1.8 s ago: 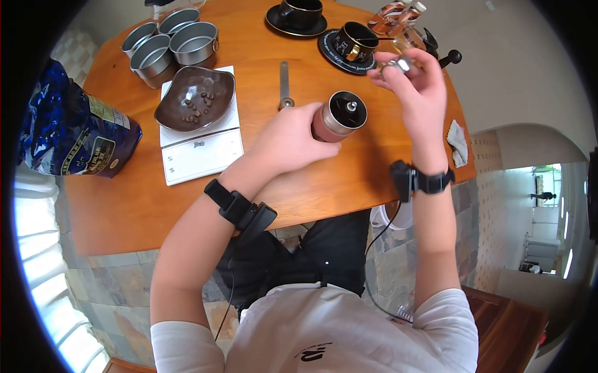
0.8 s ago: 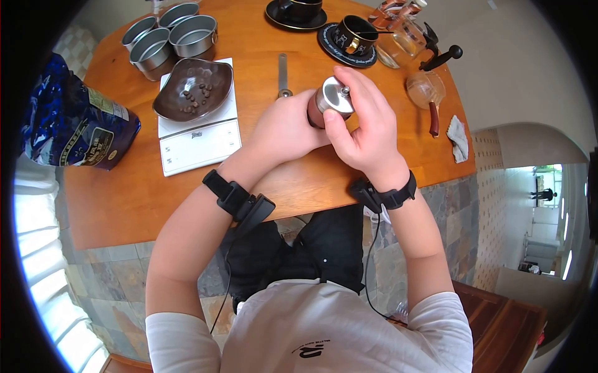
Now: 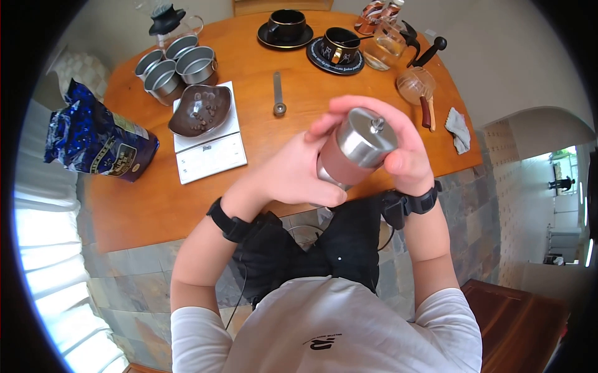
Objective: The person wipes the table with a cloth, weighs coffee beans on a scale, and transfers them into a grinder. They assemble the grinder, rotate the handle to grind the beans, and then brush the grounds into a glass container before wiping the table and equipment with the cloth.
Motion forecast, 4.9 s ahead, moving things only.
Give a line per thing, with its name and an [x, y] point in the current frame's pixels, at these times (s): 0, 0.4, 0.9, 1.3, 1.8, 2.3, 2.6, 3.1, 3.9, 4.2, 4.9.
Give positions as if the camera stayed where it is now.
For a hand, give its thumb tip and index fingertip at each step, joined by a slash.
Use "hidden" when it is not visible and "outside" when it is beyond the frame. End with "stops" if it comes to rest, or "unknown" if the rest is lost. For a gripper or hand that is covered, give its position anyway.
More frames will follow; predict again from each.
steel coffee grinder body with brown grip: [349, 157] [350, 163] [338, 158] [279, 169] [295, 158] [332, 104] [334, 111] [327, 111] [350, 135] [284, 135] [325, 134]
round steel grinder lid: [372, 129] [371, 139] [360, 136] [284, 152] [302, 142] [335, 88] [340, 98] [336, 102] [366, 128] [278, 110] [321, 114]
metal crank handle with knob: [278, 94] [278, 94] [278, 94] [278, 94] [295, 88] [375, 105] [369, 102] [354, 99] [368, 152] [344, 97] [374, 87]
left hand: [347, 183]/[357, 150] [356, 191]/[358, 163] [352, 175]/[343, 152] [300, 177]/[283, 152] [312, 175]/[290, 133] [339, 127]/[320, 83] [350, 125]/[335, 72] [341, 122]/[336, 88] [360, 159]/[356, 119] [325, 154]/[301, 116] [349, 143]/[326, 107]
right hand: [393, 151]/[334, 99] [382, 159]/[342, 112] [359, 170]/[339, 124] [298, 97]/[292, 85] [308, 108]/[309, 97] [385, 116]/[385, 112] [389, 120]/[385, 102] [381, 121]/[365, 106] [353, 213]/[358, 203] [402, 110]/[399, 99] [416, 76]/[413, 70]

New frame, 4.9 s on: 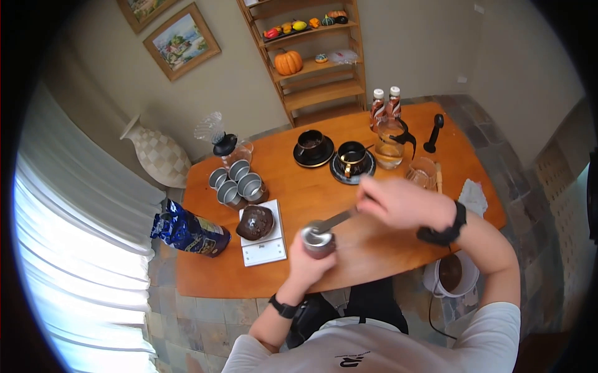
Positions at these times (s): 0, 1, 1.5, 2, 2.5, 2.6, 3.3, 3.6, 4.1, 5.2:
steel coffee grinder body with brown grip: [320, 247] [302, 249] [292, 251] [301, 241] [312, 266] [279, 246] [293, 282] [289, 251] [311, 231] [301, 239]
round steel grinder lid: [317, 235] [299, 238] [288, 239] [304, 231] [314, 255] [278, 232] [291, 272] [291, 238] [314, 219] [302, 227]
metal crank handle with knob: [337, 219] [316, 222] [304, 224] [304, 250] [314, 230] [301, 231] [306, 256] [295, 265] [293, 200] [305, 251]
left hand: [334, 251]/[321, 229] [333, 258]/[322, 239] [313, 254]/[298, 233] [312, 250]/[301, 231] [328, 269]/[312, 244] [305, 250]/[287, 230] [313, 280]/[302, 256] [307, 253]/[294, 230] [325, 240]/[312, 220] [319, 243]/[303, 221]
right hand: [360, 207]/[364, 200] [300, 279]/[303, 263] [309, 226]/[311, 219] [306, 282]/[303, 270] [311, 218]/[314, 210] [324, 232]/[326, 226] [325, 252]/[326, 242] [311, 288]/[306, 278] [285, 212]/[282, 199] [328, 279]/[321, 283]

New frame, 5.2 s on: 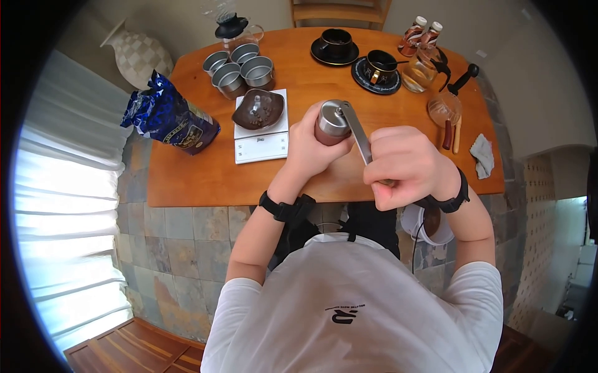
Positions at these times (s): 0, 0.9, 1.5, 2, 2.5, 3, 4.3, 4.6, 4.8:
steel coffee grinder body with brown grip: [330, 129] [333, 144] [329, 152] [321, 146] [343, 161] [364, 174] [337, 177] [369, 186] [306, 142]
round steel grinder lid: [335, 115] [339, 133] [334, 140] [325, 133] [350, 150] [373, 167] [341, 163] [379, 179] [311, 128]
metal crank handle with knob: [358, 135] [357, 157] [357, 154] [360, 140] [361, 146] [363, 152] [358, 128] [368, 159] [329, 147]
left hand: [352, 138]/[337, 106] [351, 158]/[338, 122] [346, 164]/[338, 123] [340, 155]/[324, 117] [365, 174]/[363, 138] [359, 169]/[359, 145] [348, 171]/[336, 142] [364, 181]/[364, 154] [332, 155]/[322, 130]
right hand: [380, 180]/[376, 181] [380, 203]/[377, 205] [385, 192]/[384, 194] [394, 160]/[381, 151] [326, 164]/[330, 147] [337, 132]/[338, 120] [362, 116]/[362, 107] [337, 139]/[338, 130] [345, 179]/[344, 171]

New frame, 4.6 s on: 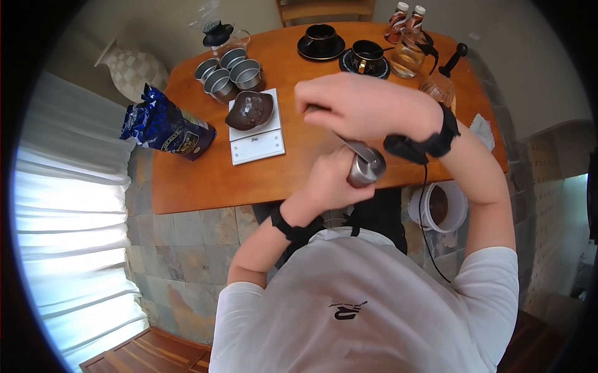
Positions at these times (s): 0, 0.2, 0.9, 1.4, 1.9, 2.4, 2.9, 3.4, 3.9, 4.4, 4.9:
steel coffee grinder body with brown grip: [361, 173] [294, 136] [289, 137] [358, 175] [285, 157] [280, 151] [309, 139] [338, 170] [288, 137] [343, 179] [296, 137]
round steel grinder lid: [370, 165] [297, 122] [290, 121] [369, 169] [283, 142] [279, 136] [313, 123] [343, 158] [292, 123] [349, 168] [298, 123]
metal crank handle with knob: [351, 144] [308, 135] [309, 134] [354, 141] [317, 122] [312, 124] [325, 121] [339, 117] [301, 136] [338, 132] [309, 145]
left hand: [356, 169]/[351, 141] [321, 146]/[309, 122] [320, 150]/[305, 124] [351, 179]/[349, 150] [315, 163]/[301, 135] [310, 155]/[295, 132] [328, 156]/[319, 132] [338, 170]/[329, 138] [318, 151]/[305, 126] [346, 175]/[336, 142] [323, 154]/[312, 128]
right hand: [318, 128]/[318, 119] [326, 165]/[326, 157] [335, 159]/[336, 154] [334, 121]/[337, 118] [342, 122]/[344, 111] [345, 130]/[342, 122] [321, 166]/[320, 153] [334, 114]/[335, 105] [314, 170]/[314, 155] [320, 112]/[323, 105] [324, 170]/[327, 160]

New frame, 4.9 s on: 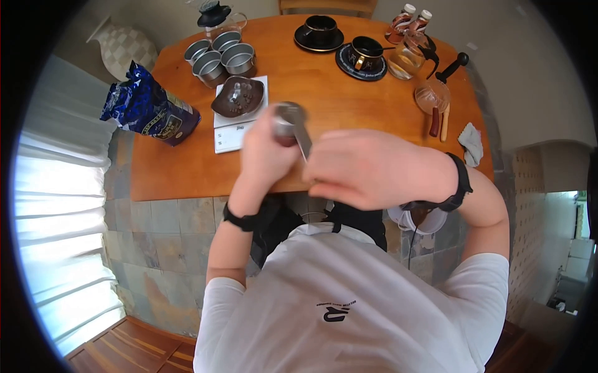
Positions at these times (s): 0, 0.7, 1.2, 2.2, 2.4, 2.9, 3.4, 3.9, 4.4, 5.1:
steel coffee grinder body with brown grip: [286, 130] [295, 136] [303, 142] [320, 158] [302, 126] [327, 145] [352, 167] [280, 140] [277, 136] [271, 141]
round steel grinder lid: [290, 115] [324, 108] [309, 127] [326, 145] [306, 111] [332, 131] [359, 153] [278, 125] [280, 120] [269, 123]
metal crank handle with knob: [304, 141] [311, 149] [318, 157] [338, 112] [322, 128] [336, 131] [348, 133] [316, 107] [302, 141] [308, 124]
left hand: [313, 150]/[304, 121] [336, 145]/[331, 119] [325, 125]/[304, 93] [331, 161]/[321, 129] [322, 141]/[309, 112] [342, 156]/[333, 124] [354, 164]/[342, 133] [312, 143]/[293, 113] [304, 146]/[290, 119] [302, 152]/[291, 125]
right hand: [319, 169]/[321, 159] [321, 183]/[319, 165] [319, 213]/[313, 203] [342, 86]/[345, 79] [343, 165]/[343, 153] [304, 171]/[313, 158] [312, 106]/[315, 99] [337, 105]/[341, 98] [319, 178]/[323, 166] [341, 136]/[344, 132]

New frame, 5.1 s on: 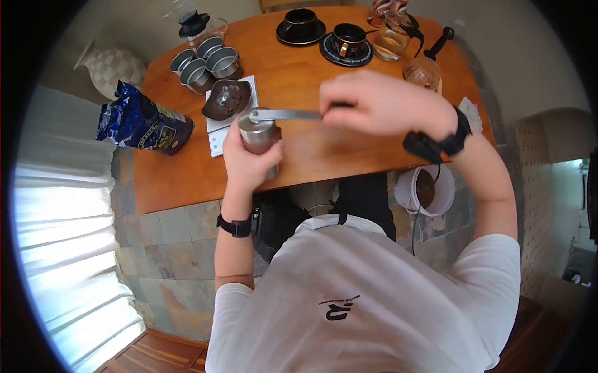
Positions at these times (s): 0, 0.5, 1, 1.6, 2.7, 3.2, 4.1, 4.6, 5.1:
steel coffee grinder body with brown grip: [260, 137] [285, 118] [343, 155] [264, 130] [268, 147] [291, 138] [298, 174] [253, 149] [279, 148]
round steel grinder lid: [256, 120] [291, 106] [348, 143] [263, 115] [268, 130] [293, 123] [303, 162] [250, 134] [283, 135]
metal crank handle with knob: [292, 115] [315, 123] [338, 132] [293, 127] [296, 119] [302, 150] [308, 127] [285, 127] [297, 160]
left hand: [292, 144]/[278, 119] [306, 132]/[291, 106] [340, 162]/[331, 127] [295, 132]/[276, 106] [294, 154]/[277, 125] [314, 144]/[294, 117] [310, 178]/[298, 148] [292, 153]/[273, 125] [303, 157]/[289, 131]
right hand: [325, 123]/[329, 118] [297, 157]/[301, 147] [285, 107]/[290, 100] [322, 151]/[327, 142] [322, 118]/[322, 111] [331, 195]/[312, 183] [318, 111]/[313, 102] [330, 135]/[322, 127] [323, 196]/[317, 185]

